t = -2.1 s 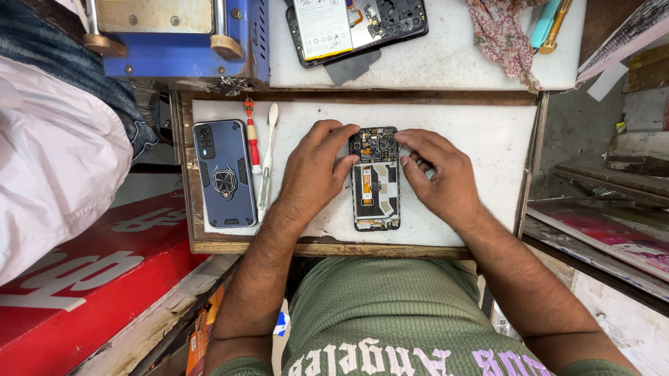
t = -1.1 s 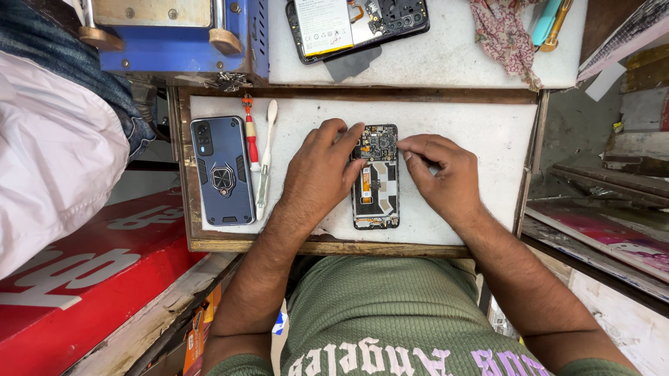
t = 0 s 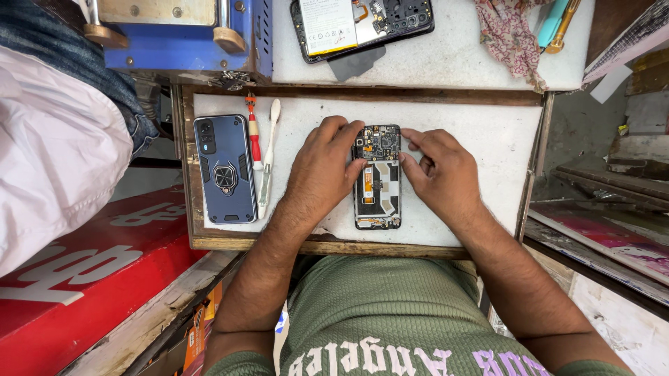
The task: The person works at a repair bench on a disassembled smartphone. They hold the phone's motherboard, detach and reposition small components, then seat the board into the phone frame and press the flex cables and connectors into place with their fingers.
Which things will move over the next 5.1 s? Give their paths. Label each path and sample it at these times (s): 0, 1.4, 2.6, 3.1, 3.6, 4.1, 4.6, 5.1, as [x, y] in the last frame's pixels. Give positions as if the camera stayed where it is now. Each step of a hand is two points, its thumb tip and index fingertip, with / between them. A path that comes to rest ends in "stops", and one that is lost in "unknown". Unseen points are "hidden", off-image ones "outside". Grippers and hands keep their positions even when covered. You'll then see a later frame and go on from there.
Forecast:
left hand: [364, 166]/[357, 123] [343, 166]/[351, 140] [366, 142]/[373, 121] [371, 129]/[371, 123] [370, 130]/[367, 125] [371, 128]/[369, 123] [367, 138]/[366, 119] [368, 162]/[365, 122]

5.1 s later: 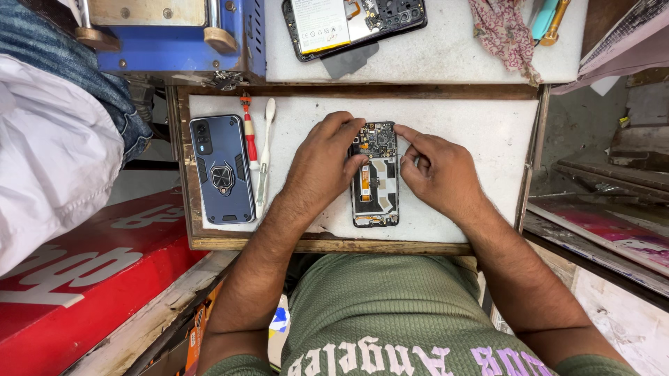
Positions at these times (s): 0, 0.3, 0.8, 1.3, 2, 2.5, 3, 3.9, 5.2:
left hand: [366, 160]/[362, 120] [367, 161]/[362, 119] [370, 162]/[374, 123] [342, 157]/[353, 124] [342, 172]/[357, 145] [344, 172]/[356, 141] [365, 182]/[374, 152] [390, 138]/[387, 131] [384, 137]/[389, 128]
right hand: [405, 162]/[397, 127] [407, 163]/[398, 132] [404, 163]/[394, 137] [400, 161]/[389, 142] [413, 151]/[408, 124] [414, 148]/[412, 112] [416, 146]/[423, 116] [399, 154]/[405, 145] [397, 154]/[399, 139]

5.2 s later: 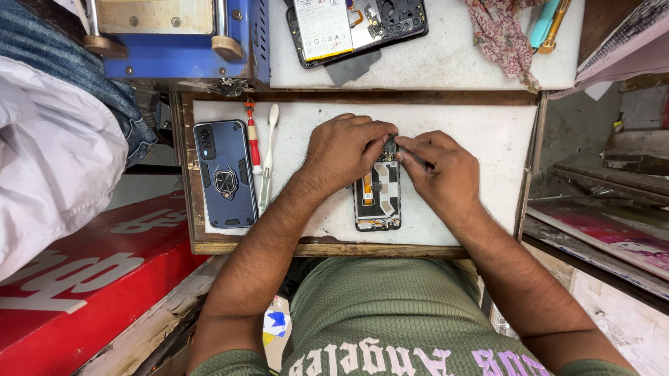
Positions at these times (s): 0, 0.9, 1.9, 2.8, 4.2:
left hand: [384, 141]/[389, 132] [393, 132]/[381, 128] [388, 131]/[382, 127] [388, 132]/[381, 128] [373, 123]/[371, 115]
right hand: [397, 158]/[399, 143] [397, 158]/[399, 141] [398, 157]/[399, 142] [398, 157]/[398, 144] [411, 148]/[411, 137]

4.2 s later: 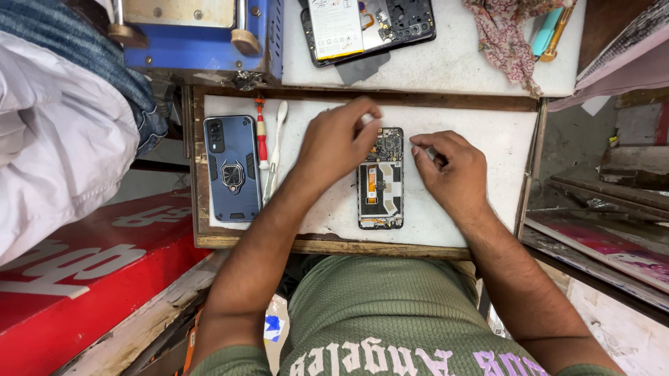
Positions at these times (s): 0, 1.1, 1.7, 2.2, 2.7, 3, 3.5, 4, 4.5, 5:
opened smartphone frame with exposed motherboard: [380, 179] [380, 180] [379, 180] [378, 148] [371, 164] [369, 162] [367, 161] [362, 159] stops
left hand: [377, 126]/[375, 118] [363, 189]/[362, 162] [375, 237]/[380, 212] [376, 212]/[365, 168] [327, 191]/[346, 155] [330, 186]/[339, 153] [250, 135]/[240, 120] [236, 94]/[226, 93] [361, 191]/[361, 180] [370, 170]/[371, 159]
right hand: [414, 152]/[413, 141] [417, 161]/[404, 154] [416, 160]/[402, 152] [426, 157]/[413, 149] [430, 150]/[417, 140] [402, 174]/[401, 154] [400, 196]/[396, 146] [392, 194]/[392, 148] [387, 188]/[387, 158] [392, 179]/[389, 162]

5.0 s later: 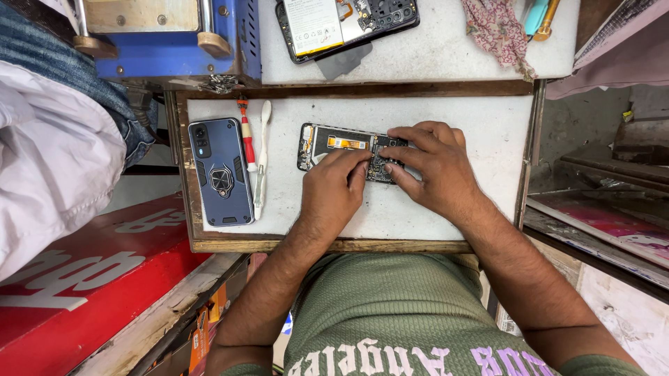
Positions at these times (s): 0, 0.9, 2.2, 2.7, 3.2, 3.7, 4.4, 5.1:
left hand: [365, 164]/[366, 152] [366, 159]/[364, 150] stops

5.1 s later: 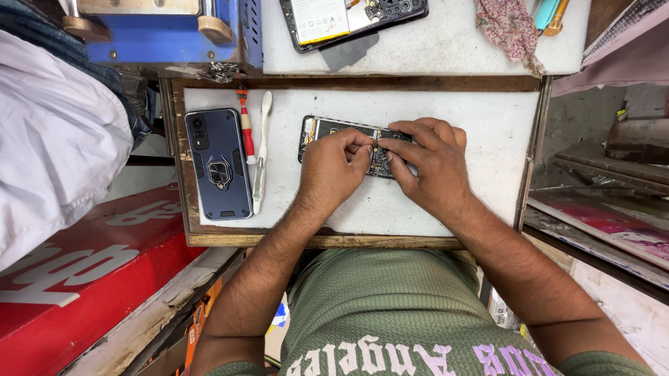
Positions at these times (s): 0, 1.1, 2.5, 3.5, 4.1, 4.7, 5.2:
left hand: [368, 149]/[369, 145] [370, 151]/[371, 145] [357, 135]/[363, 103] [362, 149]/[364, 129] [367, 157]/[368, 144] [366, 159]/[367, 145] [366, 156]/[367, 149]
right hand: [390, 159]/[383, 144] [398, 153]/[392, 142] [389, 162]/[378, 144] [404, 162]/[387, 149] stops

